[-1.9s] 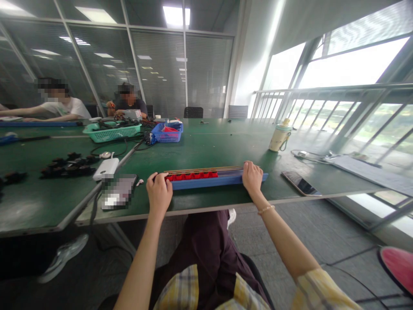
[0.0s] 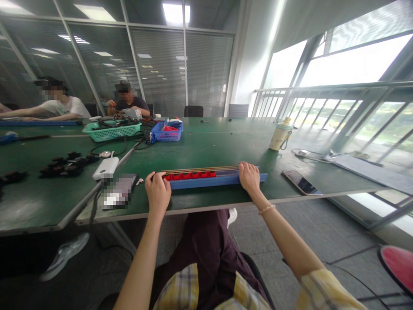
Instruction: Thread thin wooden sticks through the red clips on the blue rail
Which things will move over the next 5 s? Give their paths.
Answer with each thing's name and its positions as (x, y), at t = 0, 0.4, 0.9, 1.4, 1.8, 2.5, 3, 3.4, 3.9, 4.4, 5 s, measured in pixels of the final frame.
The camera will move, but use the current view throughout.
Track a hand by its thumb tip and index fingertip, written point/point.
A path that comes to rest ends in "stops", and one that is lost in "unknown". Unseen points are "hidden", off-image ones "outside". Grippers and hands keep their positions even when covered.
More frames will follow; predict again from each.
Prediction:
thin wooden stick: (202, 167) (202, 167) (202, 167) (203, 167) (206, 167) (217, 162) (227, 164) (222, 165) (216, 168) stops
right hand: (241, 165)/(240, 165) (241, 165)/(240, 166) (239, 166)/(237, 167) (239, 167)/(235, 165) (240, 166)/(236, 166) (247, 165)/(243, 166) (252, 164)/(248, 165) (246, 164)/(242, 165) (240, 163)/(238, 165) (239, 158)/(237, 165) (236, 167)/(234, 168)

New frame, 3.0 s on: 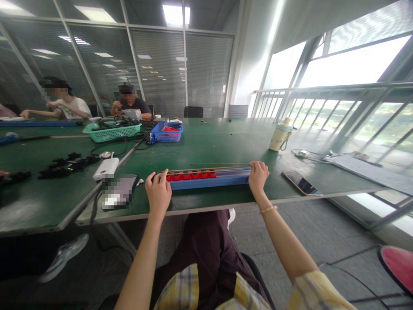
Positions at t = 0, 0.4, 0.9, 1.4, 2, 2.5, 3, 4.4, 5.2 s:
thin wooden stick: (227, 164) (223, 165) (217, 168) stops
thin wooden stick: (202, 171) (201, 169) (202, 168) (202, 168) (203, 168) (209, 164) (211, 165) stops
right hand: (253, 164)/(248, 165) (246, 164)/(243, 165) (240, 163)/(238, 165) (240, 158)/(237, 165) (237, 167)/(234, 168) (241, 157)/(242, 161) (241, 162)/(241, 165) (240, 162)/(237, 167) (242, 163)/(241, 165)

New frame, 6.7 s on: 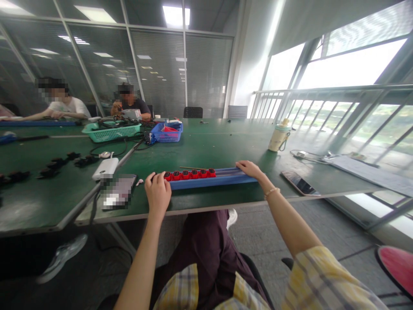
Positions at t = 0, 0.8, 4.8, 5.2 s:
right hand: (236, 164)/(237, 169) (234, 162)/(233, 170) (228, 167)/(230, 166) (229, 168)/(230, 168)

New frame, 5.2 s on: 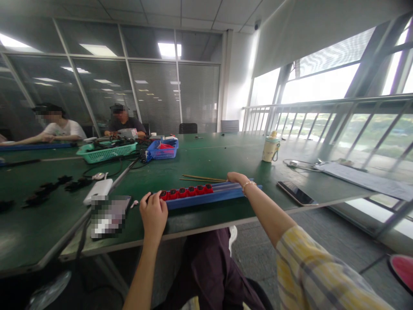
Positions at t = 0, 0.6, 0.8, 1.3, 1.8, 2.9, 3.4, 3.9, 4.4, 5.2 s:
thin wooden stick: (213, 181) (214, 178) (214, 179) (211, 168) (199, 178) (193, 188) stops
thin wooden stick: (213, 178) (215, 177) (214, 176) (212, 166) (199, 175) (192, 187) stops
right hand: (226, 183)/(227, 182) (225, 178)/(225, 181) (225, 176)/(227, 180) (227, 168)/(227, 169) (226, 181)/(223, 184) (220, 186)/(220, 188) stops

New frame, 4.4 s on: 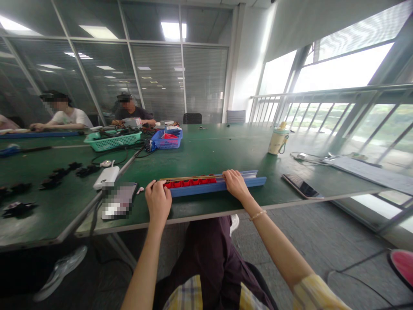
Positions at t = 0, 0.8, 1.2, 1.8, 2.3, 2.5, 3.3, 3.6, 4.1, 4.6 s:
thin wooden stick: (197, 178) (196, 178) (197, 178) (196, 178) (195, 179) (195, 178) (214, 228) (212, 225) (214, 226) (215, 228)

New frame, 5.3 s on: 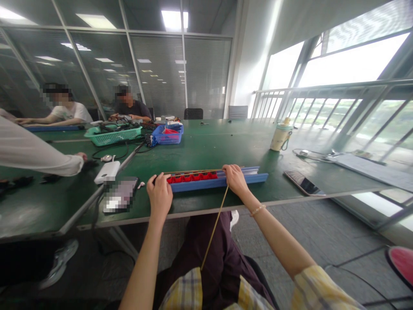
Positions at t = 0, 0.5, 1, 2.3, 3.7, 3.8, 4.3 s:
thin wooden stick: (216, 225) (220, 229) (220, 229) (219, 223) (221, 223) (221, 224) (224, 229)
left hand: (167, 184)/(171, 176) (167, 183)/(171, 176) (164, 173)/(168, 171) (166, 171)/(170, 173) (167, 173)/(171, 172) (167, 173)/(171, 172) (172, 180)/(175, 176)

